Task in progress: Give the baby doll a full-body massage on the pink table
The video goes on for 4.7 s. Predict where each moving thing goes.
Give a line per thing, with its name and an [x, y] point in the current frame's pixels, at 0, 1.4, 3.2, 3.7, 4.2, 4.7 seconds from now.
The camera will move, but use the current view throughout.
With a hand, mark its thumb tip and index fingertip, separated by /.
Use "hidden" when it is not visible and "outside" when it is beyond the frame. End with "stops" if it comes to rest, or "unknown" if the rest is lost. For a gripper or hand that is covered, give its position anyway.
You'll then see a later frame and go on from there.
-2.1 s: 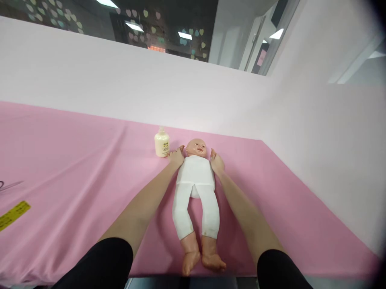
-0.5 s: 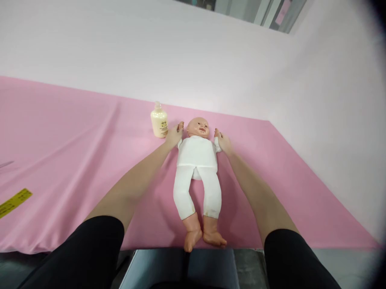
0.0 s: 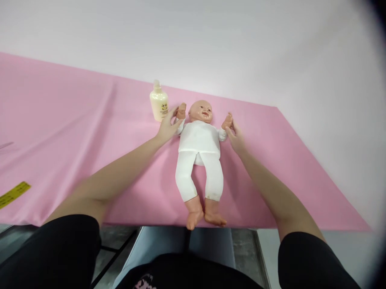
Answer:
left hand: [185, 119]/[181, 107] [187, 111]/[185, 113] [156, 125]/[153, 123] [161, 119]/[157, 118] [189, 143]/[197, 138] [172, 123]/[168, 119]
right hand: [225, 126]/[227, 114] [221, 117]/[218, 112] [216, 209]/[225, 179] [228, 203]/[237, 186] [207, 160]/[208, 148] [227, 194]/[233, 169]

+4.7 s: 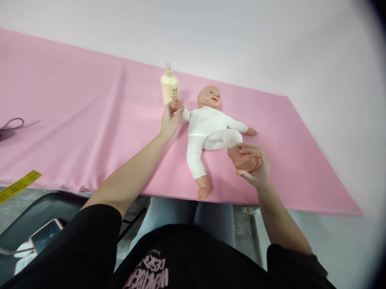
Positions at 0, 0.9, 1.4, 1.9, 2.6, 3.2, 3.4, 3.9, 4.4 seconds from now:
left hand: [182, 107]/[178, 103] [196, 124]/[196, 117] [197, 130]/[204, 124] [170, 103]/[168, 102] [189, 115]/[186, 107] [198, 128]/[204, 122] [188, 115]/[189, 109] [161, 102]/[164, 101] [195, 123]/[197, 116]
right hand: [234, 172]/[240, 152] [228, 171]/[232, 147] [215, 150]/[214, 134] [224, 187]/[222, 170] [233, 179]/[233, 156] [223, 141]/[224, 127] [231, 150]/[231, 133] [220, 191]/[218, 174] [220, 160]/[221, 142]

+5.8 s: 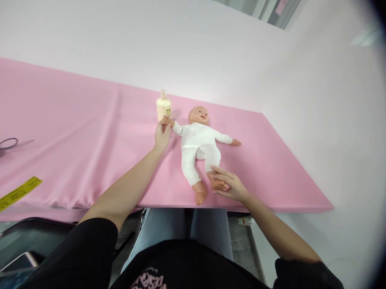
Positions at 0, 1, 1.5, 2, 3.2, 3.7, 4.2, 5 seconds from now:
right hand: [213, 190]/[209, 176] [215, 194]/[211, 178] [231, 175]/[223, 169] [232, 136]/[226, 136] [229, 131]/[238, 123] [209, 143]/[207, 135] [235, 132]/[240, 127] [212, 142]/[211, 132]

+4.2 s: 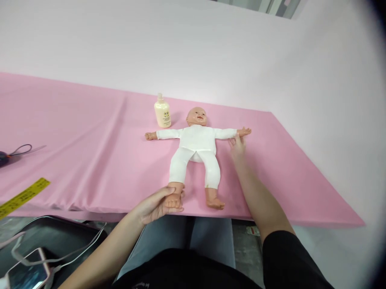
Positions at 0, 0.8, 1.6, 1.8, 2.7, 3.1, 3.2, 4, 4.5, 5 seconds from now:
left hand: [179, 189]/[183, 189] [187, 143]/[190, 153] [179, 193]/[182, 191] [178, 181]/[182, 182] [188, 199]/[188, 200] [184, 173]/[187, 181] [184, 154]/[187, 167] [179, 180]/[184, 187] [185, 146]/[194, 154] [181, 184]/[183, 192]
right hand: [237, 133]/[244, 128] [210, 145]/[210, 135] [237, 136]/[239, 133] [234, 133]/[240, 127] [238, 136]/[238, 132] [230, 134]/[235, 124] [217, 140]/[219, 131] [239, 133]/[243, 127] [211, 147]/[210, 140] [239, 133]/[242, 127]

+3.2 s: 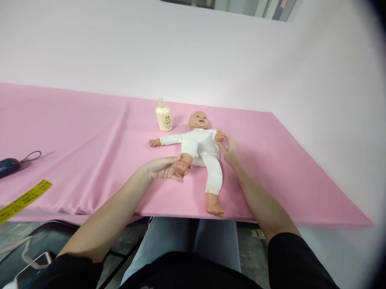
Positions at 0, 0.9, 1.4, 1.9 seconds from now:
left hand: [186, 156]/[189, 169] [181, 182]/[186, 189] [186, 148]/[195, 156] [183, 186]/[186, 194]
right hand: [218, 142]/[219, 133] [239, 134]/[244, 128] [212, 149]/[211, 141] [239, 134]/[243, 128]

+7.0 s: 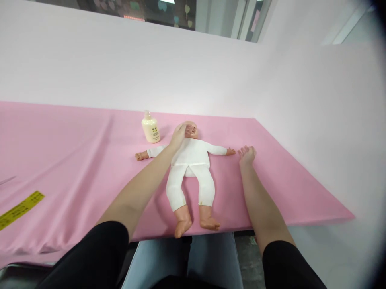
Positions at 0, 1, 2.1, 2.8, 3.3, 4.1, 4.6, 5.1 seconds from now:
left hand: [187, 123]/[191, 127] [141, 148]/[146, 148] [142, 142]/[141, 148] [143, 152]/[145, 148] [179, 166]/[179, 161] [186, 188]/[199, 189] [184, 178]/[201, 189] [184, 176]/[201, 193]
right hand: [250, 148]/[251, 146] [146, 157]/[148, 151] [142, 154]/[135, 151] [177, 155]/[172, 156] [184, 252]/[172, 230] [190, 241]/[183, 220] [188, 249]/[186, 226] [176, 237]/[185, 229]

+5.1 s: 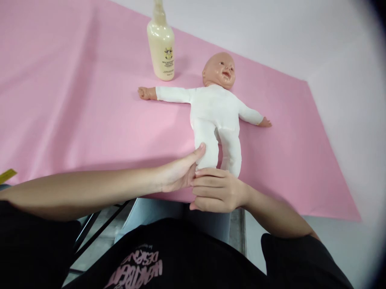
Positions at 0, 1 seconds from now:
left hand: [209, 143]/[224, 167] [212, 153]/[213, 155]
right hand: [189, 210]/[199, 203] [266, 225]/[252, 195]

